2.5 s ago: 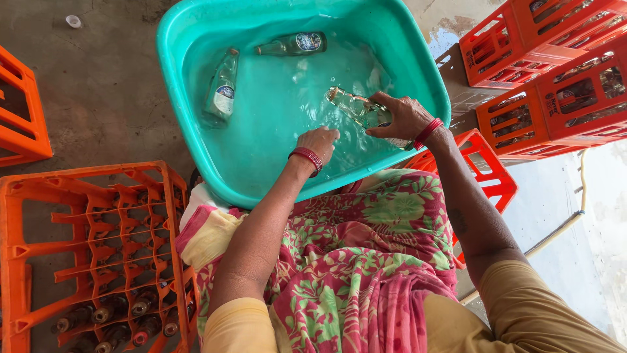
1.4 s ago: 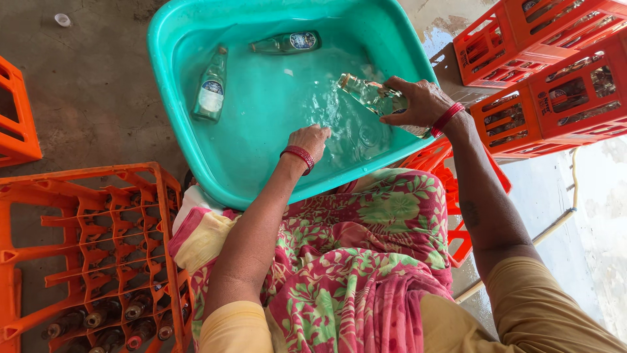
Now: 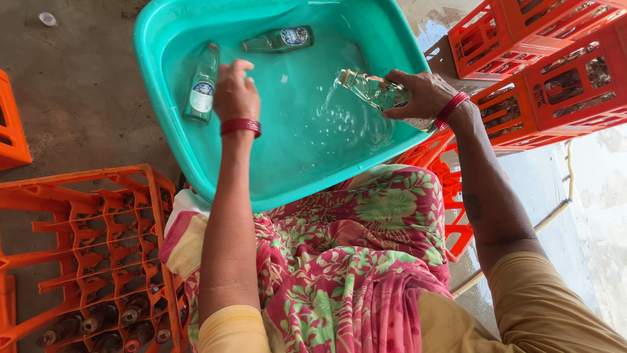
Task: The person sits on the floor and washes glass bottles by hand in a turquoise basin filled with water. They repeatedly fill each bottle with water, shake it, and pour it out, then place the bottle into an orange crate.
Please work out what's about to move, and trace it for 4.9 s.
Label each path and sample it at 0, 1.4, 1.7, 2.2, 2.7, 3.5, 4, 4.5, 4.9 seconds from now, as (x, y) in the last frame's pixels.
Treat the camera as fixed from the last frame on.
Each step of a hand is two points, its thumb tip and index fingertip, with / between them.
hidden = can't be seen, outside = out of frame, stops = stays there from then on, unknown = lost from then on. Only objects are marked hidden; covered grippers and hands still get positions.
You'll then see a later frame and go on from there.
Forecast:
clear glass bottle with blue label: (386, 98) (317, 99) (353, 100) (369, 102) (375, 99) (386, 92) (397, 82) (380, 82) (336, 92)
left hand: (248, 78)/(248, 66) (249, 55)/(237, 47) (240, 51)/(231, 46) (240, 52)/(232, 48) (240, 53)/(233, 49) (244, 54)/(236, 50) (254, 58)/(246, 53) (310, 86)/(319, 101) (320, 73)/(318, 73)
right hand: (385, 118)/(388, 85) (317, 119)/(307, 84) (350, 116)/(340, 92) (365, 119)/(358, 89) (371, 115)/(362, 91) (382, 106)/(372, 86) (393, 103)/(386, 71) (390, 106)/(387, 73) (354, 117)/(341, 71)

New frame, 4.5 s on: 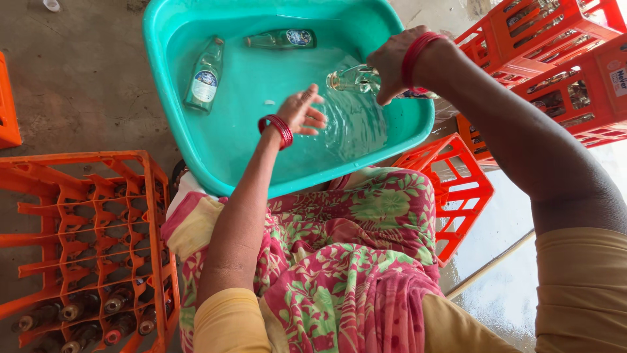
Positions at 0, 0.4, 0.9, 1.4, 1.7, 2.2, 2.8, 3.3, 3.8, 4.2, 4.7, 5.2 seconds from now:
clear glass bottle with blue label: (380, 82) (339, 88) (345, 136) (328, 144) (322, 146) (328, 145) (328, 141) (315, 136) (294, 119) (282, 121) (290, 135) (295, 136)
left hand: (313, 84)/(320, 100) (325, 68)/(322, 70) (340, 121)/(331, 91) (303, 123)/(280, 115) (281, 125)/(273, 127) (284, 127)/(278, 114) (288, 124)/(278, 109) (274, 118)/(267, 108) (257, 102)/(247, 100) (241, 101)/(235, 108) (265, 119)/(256, 129) (234, 138)/(218, 115)
right hand: (389, 105)/(387, 74) (355, 114)/(345, 68) (388, 150)/(356, 128) (354, 177)/(368, 126) (353, 177)/(376, 124) (362, 179)/(382, 124) (370, 166)/(362, 135) (382, 129)/(353, 120) (351, 106)/(329, 105) (337, 105)/(314, 105) (299, 156)/(294, 119) (303, 151)/(301, 132)

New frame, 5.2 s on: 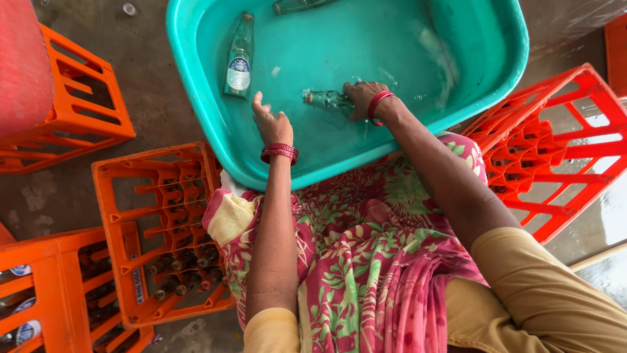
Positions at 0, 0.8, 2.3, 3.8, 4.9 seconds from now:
clear glass bottle with blue label: (343, 102) (336, 106) (403, 80) (333, 62) (392, 68)
left hand: (277, 115)/(258, 93) (277, 114)/(260, 93) (274, 99)/(258, 85) (361, 106)/(329, 73) (285, 89)/(270, 73)
right hand: (353, 118)/(350, 95) (349, 124)/(345, 99) (426, 87)/(401, 41) (333, 56)/(339, 25) (390, 62)/(379, 31)

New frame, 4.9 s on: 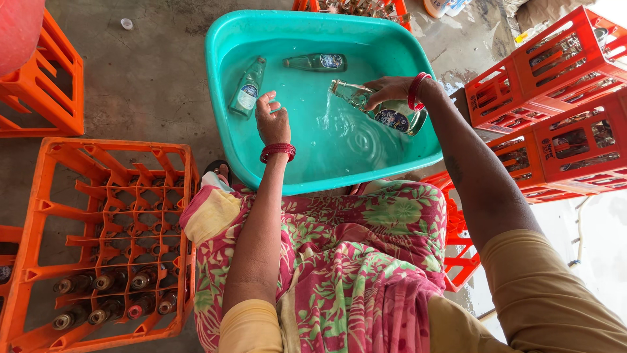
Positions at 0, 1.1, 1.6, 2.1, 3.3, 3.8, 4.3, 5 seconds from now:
clear glass bottle with blue label: (379, 106) (374, 98) (342, 60) hidden (69, 226) stops
clear glass bottle with blue and white label: (248, 87) (248, 87) hidden hidden (239, 107) (252, 137) (261, 134) (252, 131)
left hand: (281, 109)/(273, 93) (305, 105)/(300, 97) (296, 65)/(305, 61) unknown
right hand: (369, 110)/(359, 93) (363, 107)/(359, 90) (330, 96)/(320, 68) (230, 137)/(206, 109) (234, 112)/(250, 91) (246, 148)/(251, 125) (273, 121)/(264, 118) (262, 121)/(254, 118)

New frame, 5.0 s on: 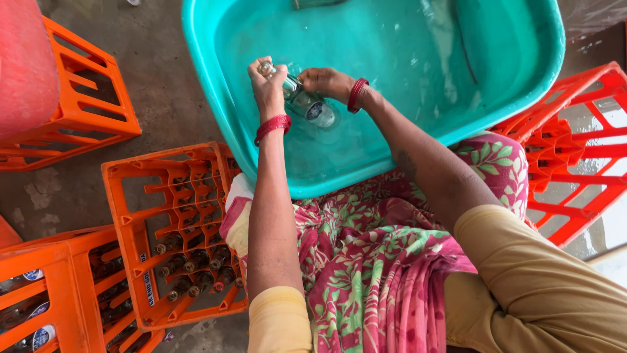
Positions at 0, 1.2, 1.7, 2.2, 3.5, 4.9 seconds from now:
clear glass bottle with blue and white label: (299, 96) (284, 92) (290, 95) (294, 96) (304, 104) (306, 106)
left hand: (282, 67)/(267, 59) (276, 66)/(267, 55) (282, 72)/(275, 61) (286, 64)/(277, 54) (287, 78)/(280, 67) (293, 90)/(287, 82)
right hand: (302, 88)/(296, 84) (299, 109)/(292, 80) (289, 106)/(286, 74) (306, 82)/(294, 70) (295, 120)/(296, 93) (298, 109)/(306, 85)

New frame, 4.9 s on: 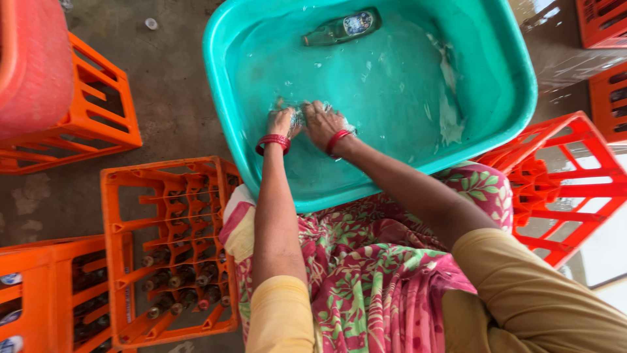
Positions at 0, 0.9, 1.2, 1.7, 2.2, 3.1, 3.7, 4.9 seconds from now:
clear glass bottle with blue and white label: (308, 126) (333, 137) (324, 131) (366, 68) (371, 71) (374, 74) (404, 71) (436, 70)
left hand: (297, 110)/(291, 102) (316, 107)/(306, 103) (313, 102)/(295, 103) (358, 121)/(345, 89) (392, 119)/(351, 82) (395, 111)/(354, 85) (372, 114)/(356, 79) (352, 126)/(344, 103)
right hand: (302, 126)/(311, 105) (317, 100)/(324, 101) (315, 149)/(325, 111) (371, 42)/(361, 36) (372, 66)/(371, 52) (374, 61)/(358, 57) (385, 58)/(382, 42) (408, 66)/(408, 38)

